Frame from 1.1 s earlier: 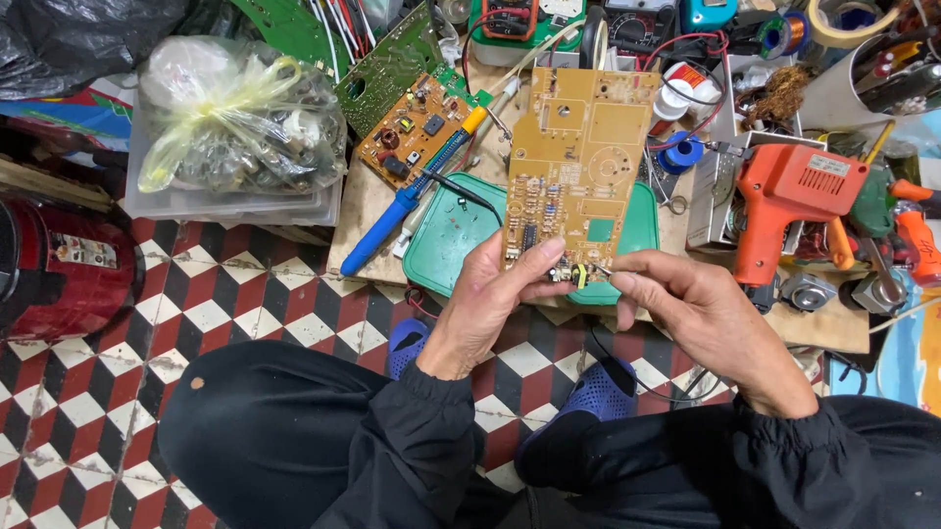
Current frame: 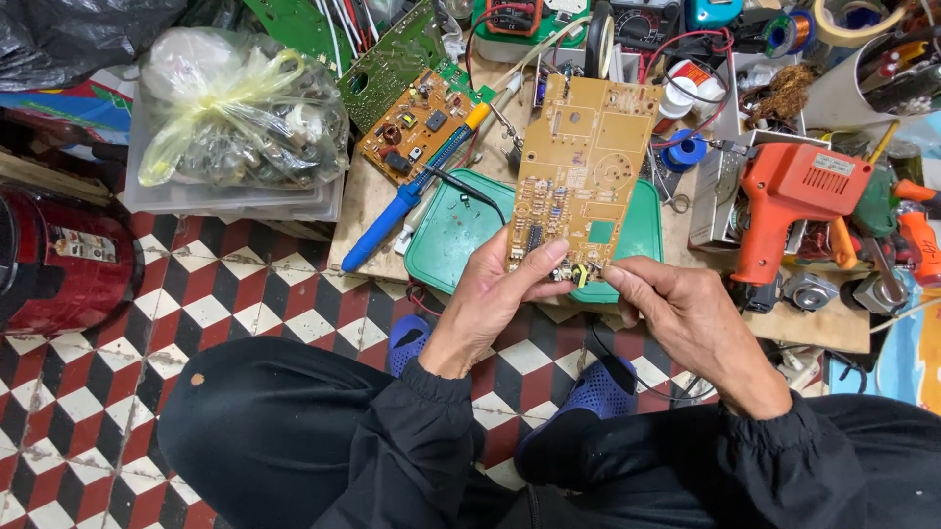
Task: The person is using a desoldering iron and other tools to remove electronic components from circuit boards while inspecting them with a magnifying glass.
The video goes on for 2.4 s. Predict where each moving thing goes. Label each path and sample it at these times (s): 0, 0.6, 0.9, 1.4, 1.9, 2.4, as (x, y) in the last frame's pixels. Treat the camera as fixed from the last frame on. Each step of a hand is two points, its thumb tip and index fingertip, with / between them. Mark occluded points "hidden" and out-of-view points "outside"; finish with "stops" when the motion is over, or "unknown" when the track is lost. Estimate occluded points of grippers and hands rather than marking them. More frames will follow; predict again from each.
tan circuit board with green square: (579, 176) (569, 179) (552, 192) (552, 215) (547, 232) (582, 298)
thin metal tweezers: (600, 273) (602, 266) (657, 252) (652, 242) (659, 250) (665, 249)
left hand: (564, 250)/(563, 235) (558, 245)/(558, 230) (544, 236)/(554, 225) (559, 246)/(555, 213) (605, 277)/(596, 252) (599, 288)/(613, 271)
right hand: (620, 280)/(597, 289) (618, 274)/(592, 277) (626, 253)/(608, 255) (615, 243)/(605, 252) (624, 243)/(607, 246) (629, 250)/(617, 259)

